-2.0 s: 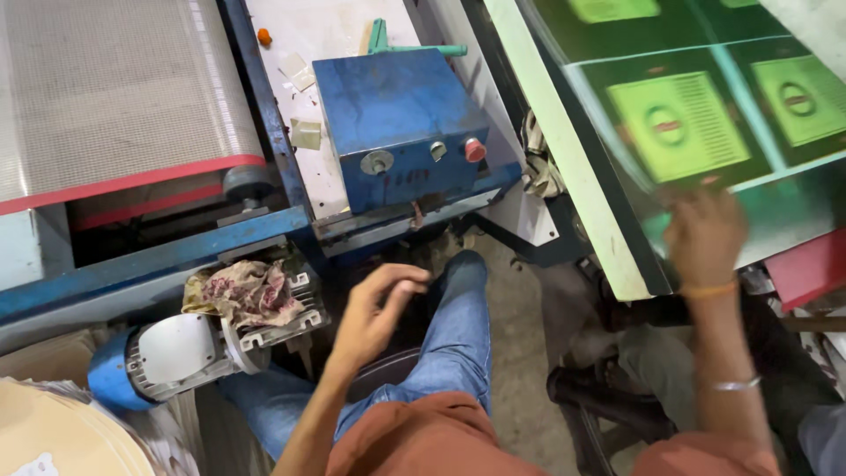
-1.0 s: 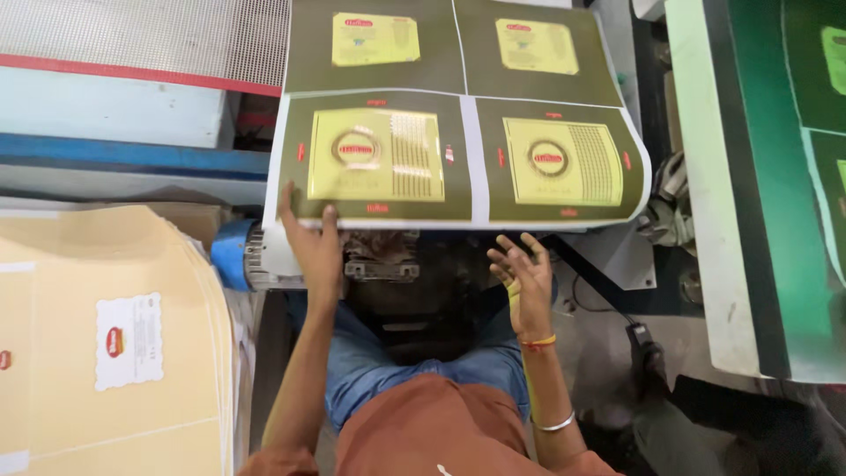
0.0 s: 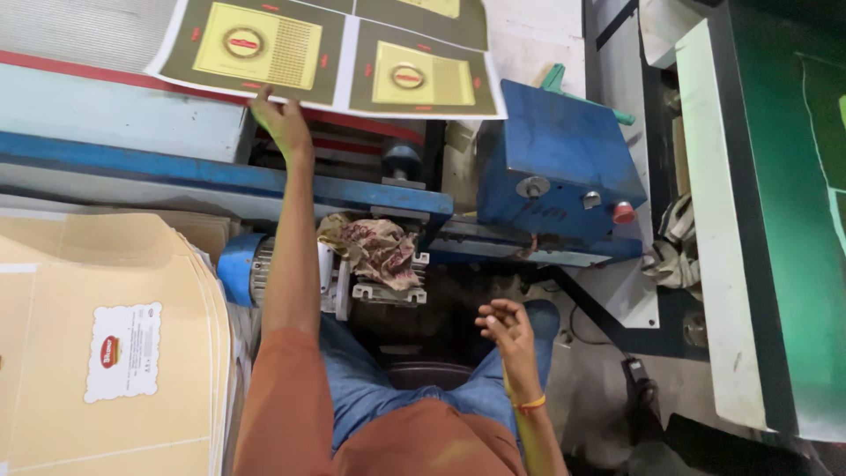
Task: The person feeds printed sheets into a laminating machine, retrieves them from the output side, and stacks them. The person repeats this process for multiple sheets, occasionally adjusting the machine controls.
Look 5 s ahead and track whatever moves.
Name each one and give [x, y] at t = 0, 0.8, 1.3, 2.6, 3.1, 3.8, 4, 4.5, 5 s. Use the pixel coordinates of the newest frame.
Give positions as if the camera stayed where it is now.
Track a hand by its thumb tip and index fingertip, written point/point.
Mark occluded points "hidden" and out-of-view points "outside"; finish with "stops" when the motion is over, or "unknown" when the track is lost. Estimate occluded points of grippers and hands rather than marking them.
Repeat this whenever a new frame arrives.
olive and yellow printed sheet: [354, 20] [212, 35] [134, 11] hidden hidden hidden hidden hidden hidden
olive and yellow printed sheet: [827, 145] hidden hidden outside outside [527, 139] [492, 138] [408, 91] [355, 34]
left hand: [286, 90]/[272, 76] [338, 108]/[330, 100] [359, 120]/[355, 127] [490, 296]/[494, 288] [535, 328]/[545, 310] [335, 259]/[344, 234] [352, 272]/[370, 241] [360, 181]/[356, 172] [315, 110]/[295, 105]
right hand: [491, 318]/[495, 304] [585, 332]/[584, 332] [764, 418]/[739, 409] outside [716, 353]/[710, 348] [529, 278]/[528, 269] [485, 264]/[483, 258] [452, 319]/[450, 309] [455, 329]/[456, 323]

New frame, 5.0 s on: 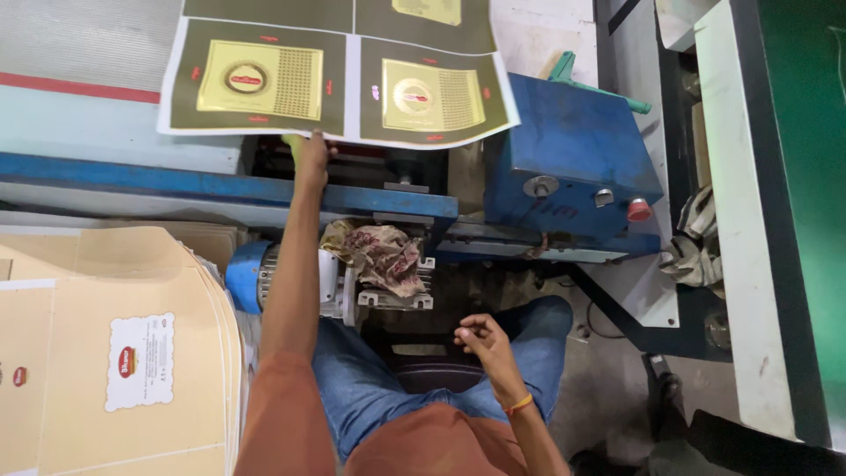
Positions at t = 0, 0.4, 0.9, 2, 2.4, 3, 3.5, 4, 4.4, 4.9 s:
olive and yellow printed sheet: [354, 36] [291, 5] [185, 19] hidden hidden hidden hidden hidden hidden hidden
olive and yellow printed sheet: hidden hidden hidden hidden outside outside [763, 283] [548, 168] [491, 138] [409, 47]
left hand: [317, 116]/[297, 111] [287, 95]/[268, 94] [332, 110]/[315, 84] [422, 211]/[429, 210] [492, 272]/[498, 251] [501, 287]/[512, 285] [503, 310]/[496, 289] [376, 282]/[380, 269] [393, 256]/[398, 250] [318, 116]/[317, 113]
right hand: [463, 332]/[463, 325] [449, 336]/[448, 330] [486, 334]/[484, 326] [820, 436]/outside outside outside [497, 430]/[512, 389] [520, 311]/[529, 291] [476, 294]/[479, 281] [484, 347]/[485, 340]

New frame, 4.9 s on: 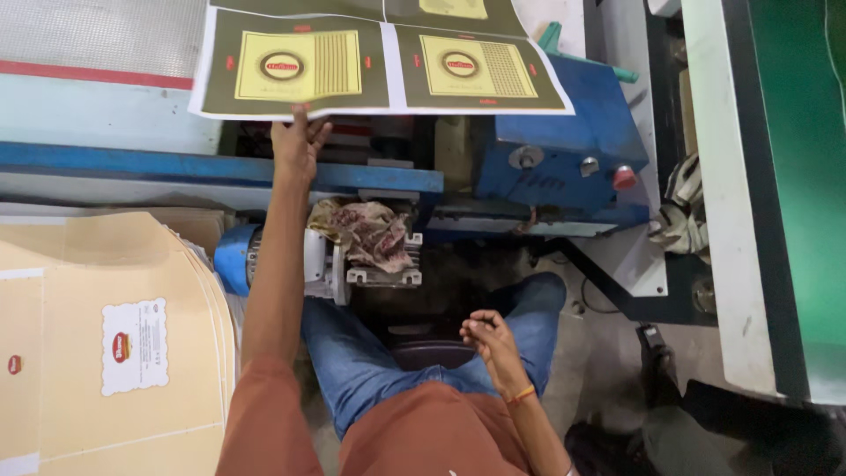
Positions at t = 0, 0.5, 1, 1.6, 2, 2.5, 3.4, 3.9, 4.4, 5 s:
olive and yellow printed sheet: [387, 24] [314, 5] [222, 19] outside outside hidden hidden hidden hidden hidden
olive and yellow printed sheet: hidden hidden hidden hidden hidden outside [579, 140] [453, 99] [387, 35] outside
left hand: [299, 98]/[298, 94] [284, 76]/[272, 65] [348, 95]/[332, 72] [386, 178]/[398, 181] [482, 286]/[495, 284] [486, 299]/[498, 298] [412, 255]/[418, 253] [370, 230]/[366, 213] [325, 120]/[326, 119] [249, 59]/[202, 57]
right hand: [474, 323]/[475, 316] [443, 314]/[442, 307] [612, 319]/[618, 323] [763, 363]/[769, 357] [783, 424]/[806, 396] outside [541, 302]/[528, 286] [471, 223]/[465, 210] [452, 314]/[451, 291] [434, 338]/[432, 323]

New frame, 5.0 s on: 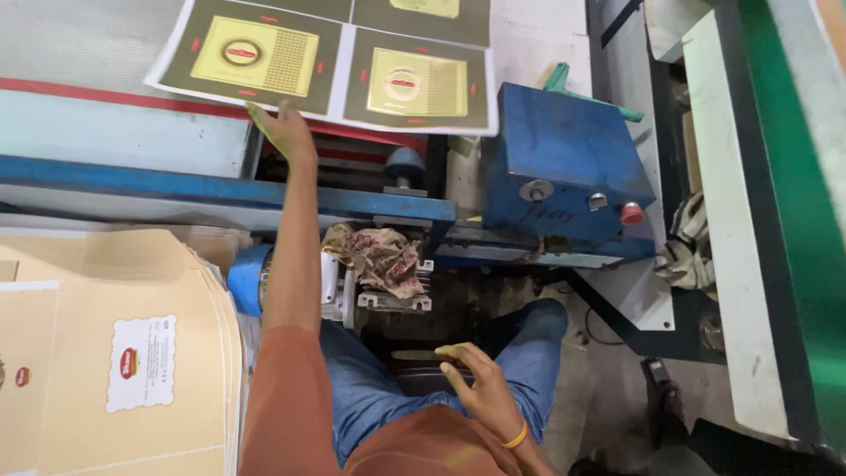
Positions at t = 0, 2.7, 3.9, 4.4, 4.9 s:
olive and yellow printed sheet: hidden hidden [478, 172] [422, 93] [348, 38]
left hand: [274, 88]/[230, 85] [456, 281]/[465, 273] [421, 314]/[424, 301] [356, 190]/[361, 187] [372, 147]/[360, 126]

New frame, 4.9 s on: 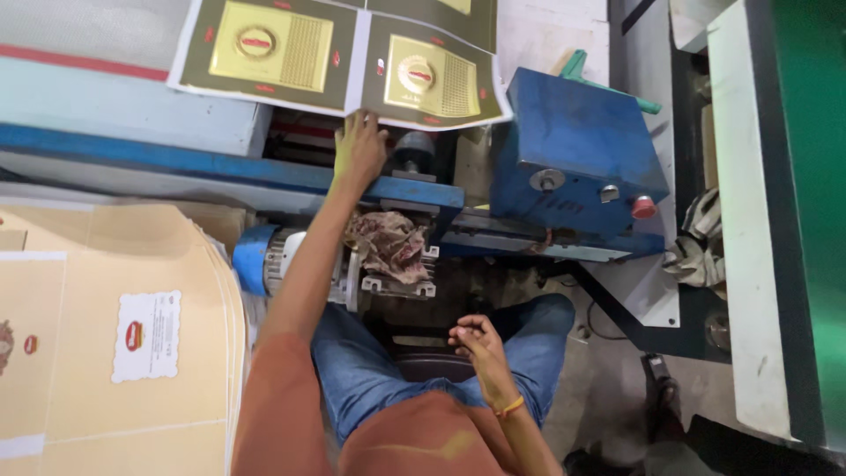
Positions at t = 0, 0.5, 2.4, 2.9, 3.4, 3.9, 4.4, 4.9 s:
olive and yellow printed sheet: [364, 16] [265, 39] hidden hidden hidden hidden hidden hidden
olive and yellow printed sheet: hidden hidden hidden outside [627, 182] [464, 70] [424, 27] [352, 16]
left hand: [383, 131]/[372, 108] [371, 108]/[362, 80] [478, 284]/[488, 280] [568, 388]/[579, 347] [421, 279]/[418, 263] [326, 129]/[315, 110] [315, 89]/[280, 81] [359, 114]/[354, 99]

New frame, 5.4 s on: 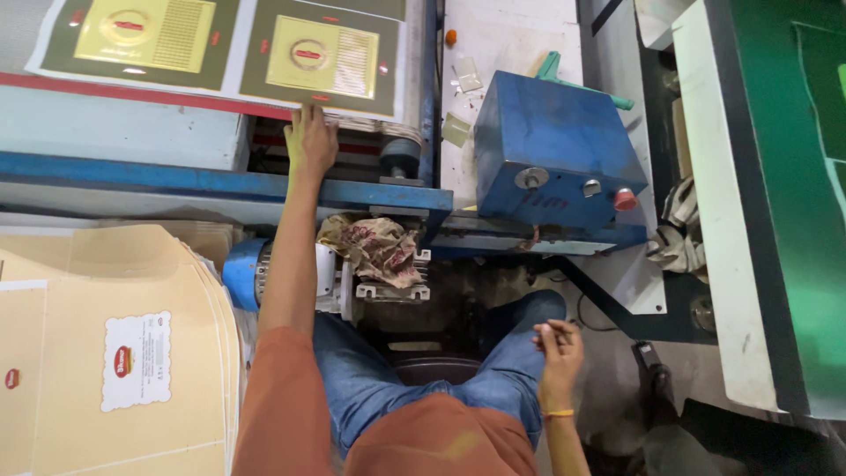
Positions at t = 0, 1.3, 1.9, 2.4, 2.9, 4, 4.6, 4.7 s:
olive and yellow printed sheet: [245, 26] outside hidden hidden hidden hidden hidden hidden
olive and yellow printed sheet: [825, 119] hidden hidden outside outside [462, 116] [379, 37] [366, 31]
left hand: [336, 120]/[319, 99] [367, 220]/[375, 211] [460, 271]/[470, 266] [477, 287]/[485, 282] [476, 294]/[486, 290] [380, 218]/[372, 201] [292, 78]/[304, 77] [275, 80]/[292, 81]
right hand: [546, 327]/[550, 322] [713, 372]/[752, 343] [780, 354]/[803, 351] outside outside [489, 234]/[485, 224] [449, 329]/[448, 321] [454, 342]/[453, 336]

